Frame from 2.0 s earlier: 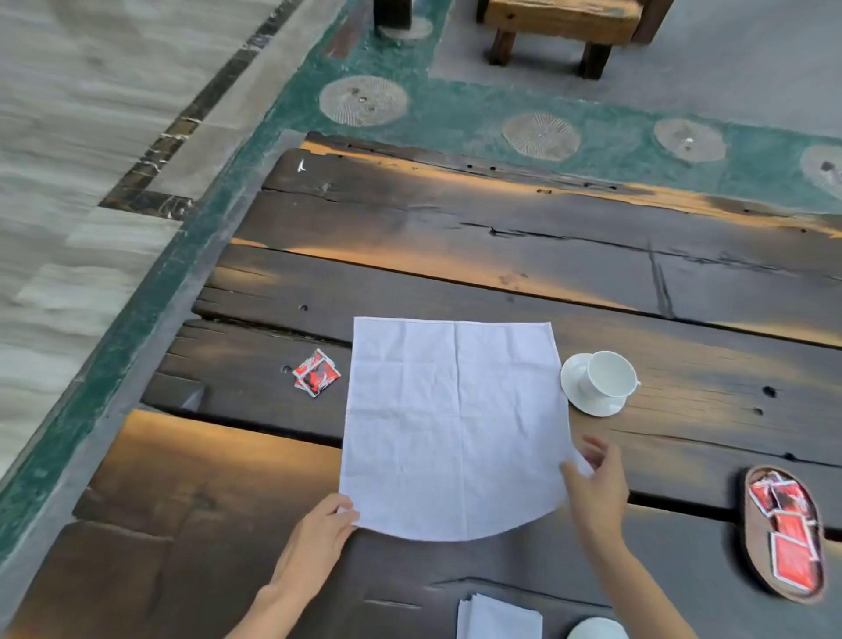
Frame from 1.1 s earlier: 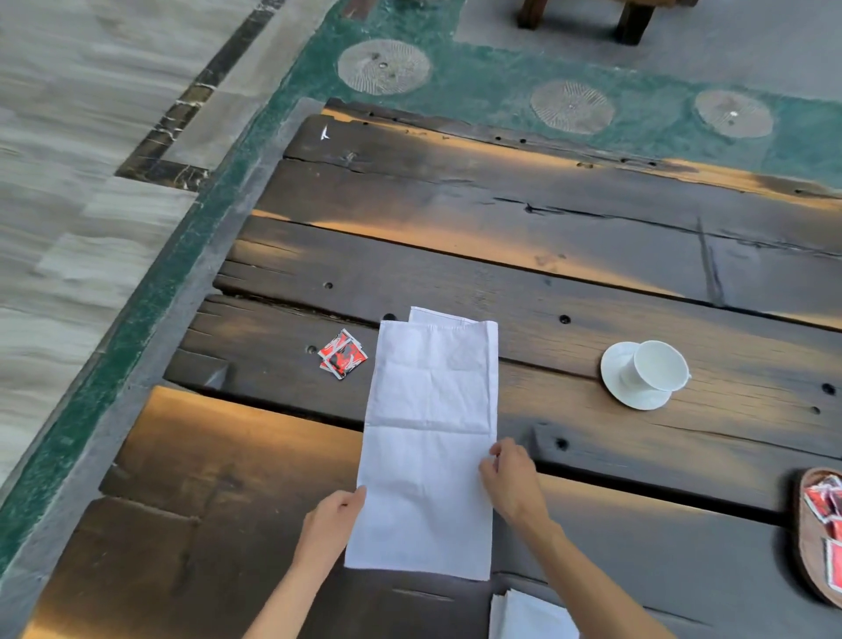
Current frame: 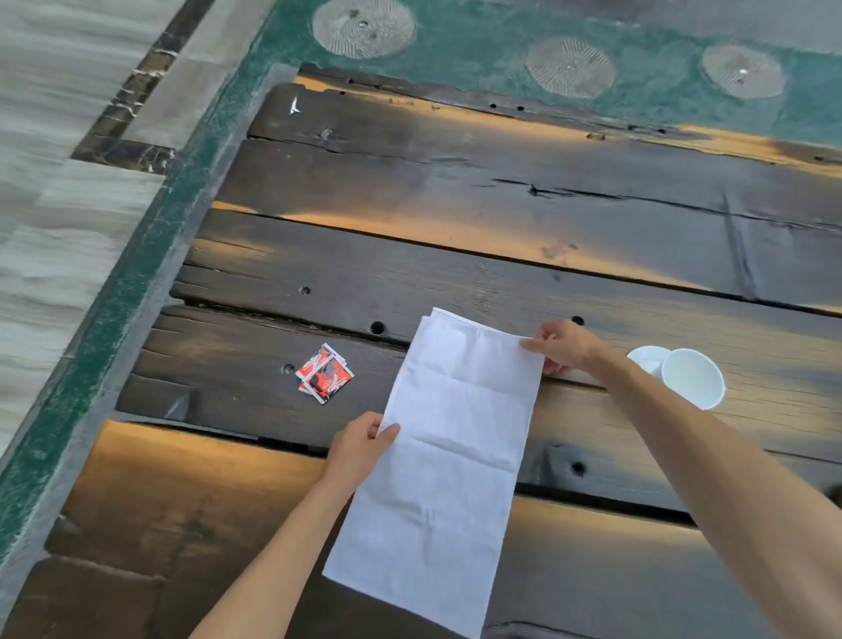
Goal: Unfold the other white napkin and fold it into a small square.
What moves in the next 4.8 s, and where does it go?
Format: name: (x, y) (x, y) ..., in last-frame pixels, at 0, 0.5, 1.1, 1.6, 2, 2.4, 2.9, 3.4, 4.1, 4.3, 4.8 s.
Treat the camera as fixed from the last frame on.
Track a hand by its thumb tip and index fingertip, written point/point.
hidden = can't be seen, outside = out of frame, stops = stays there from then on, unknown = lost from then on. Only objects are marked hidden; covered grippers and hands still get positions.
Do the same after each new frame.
white cloth napkin: (445, 458) (454, 462) (495, 470) (507, 462) (505, 463) (509, 455) (510, 445) (509, 443) (514, 444) (522, 443) (526, 449)
left hand: (396, 425)/(391, 434) (395, 438)/(396, 430) (430, 476)/(429, 468) (423, 383)/(424, 374) (444, 335)/(444, 333) (462, 317)/(463, 321) (465, 304)/(466, 309) (472, 310)/(453, 296) (449, 397)/(448, 406) (453, 422)/(449, 424) (477, 423)/(463, 416)
right hand: (527, 342)/(542, 350) (528, 426)/(533, 440) (572, 462)/(570, 446) (582, 383)/(570, 364) (555, 321)/(550, 322) (574, 329)/(570, 337) (579, 318)/(576, 323) (584, 329)/(578, 323) (566, 427)/(588, 440) (575, 440)/(588, 445) (586, 451)/(580, 441)

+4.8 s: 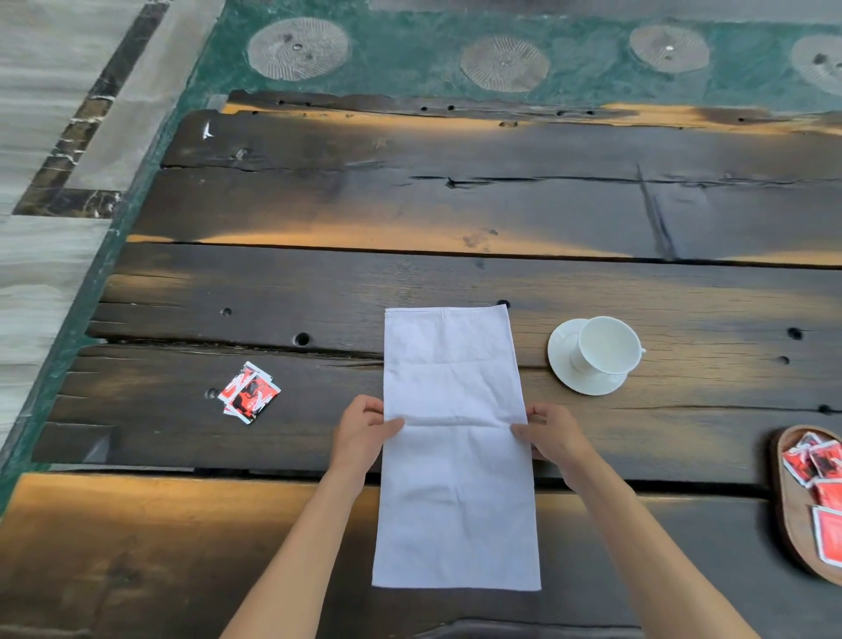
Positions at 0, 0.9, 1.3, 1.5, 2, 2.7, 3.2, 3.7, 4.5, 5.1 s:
white cloth napkin: (455, 439) (453, 442) (448, 490) (443, 483) (454, 490) (458, 505) (465, 510) (463, 508) (510, 524) (482, 498)
left hand: (403, 420)/(389, 415) (407, 434)/(417, 421) (366, 448)/(390, 452) (363, 425)/(367, 411) (385, 443)/(386, 451) (393, 484)/(382, 487) (402, 496)/(374, 492) (420, 512)/(390, 479) (454, 531)/(439, 476) (418, 514)/(426, 492)
right hand: (516, 431)/(509, 423) (522, 446)/(496, 440) (548, 445)/(513, 453) (528, 433)/(524, 425) (489, 417)/(516, 431) (513, 476)/(523, 451) (520, 474)/(537, 476) (512, 488)/(529, 505) (548, 504)/(529, 482) (547, 518)/(540, 498)

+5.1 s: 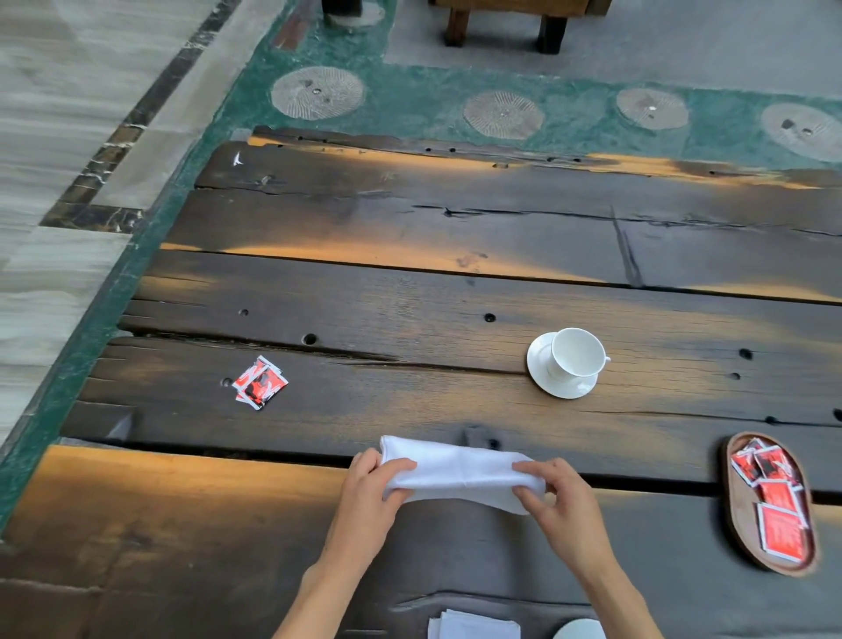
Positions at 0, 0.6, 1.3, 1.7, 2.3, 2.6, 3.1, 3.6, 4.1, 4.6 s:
white cloth napkin: (462, 474) (451, 486) (414, 483) (410, 482) (425, 478) (422, 474) (429, 479) (419, 481) (450, 400) (476, 367)
left hand: (405, 489)/(414, 469) (400, 475)/(387, 454) (386, 506)/(411, 493) (402, 494)/(392, 488) (404, 457)/(393, 463) (397, 456)/(389, 455) (415, 472)/(425, 435) (396, 476)/(382, 498) (436, 394)/(432, 394) (456, 367)/(452, 335)
right hand: (518, 493)/(511, 472) (496, 466)/(509, 456) (424, 476)/(413, 468) (419, 498)/(408, 467) (403, 516)/(414, 498) (409, 535)/(411, 523) (412, 508)/(432, 466) (448, 473)/(449, 462) (476, 405)/(463, 399) (501, 370)/(507, 355)

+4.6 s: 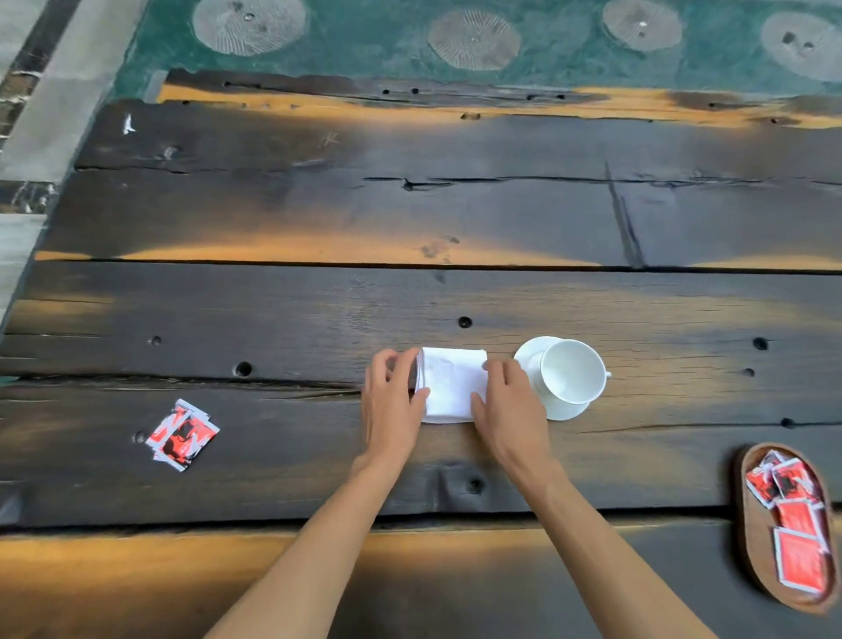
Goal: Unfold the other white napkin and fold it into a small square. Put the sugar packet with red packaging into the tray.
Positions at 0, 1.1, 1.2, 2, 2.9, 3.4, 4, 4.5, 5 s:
bunch of red sugar packets: (182, 435) (182, 435) (182, 435) (174, 436) (192, 450) (218, 487) (523, 554) (829, 609) (823, 562)
left hand: (426, 393)/(419, 354) (392, 412)/(401, 386) (348, 423)/(357, 402) (168, 447)/(147, 422) (195, 457)/(188, 434) (208, 490)/(201, 466) (489, 533)/(490, 512) (775, 577)/(766, 561) (768, 546)/(788, 551)
right hand: (480, 395)/(487, 374) (481, 411)/(477, 388) (466, 417)/(464, 394) (180, 442)/(165, 393) (202, 456)/(204, 428) (229, 495)/(237, 484) (532, 576)/(536, 573) outside (828, 565)/(838, 563)

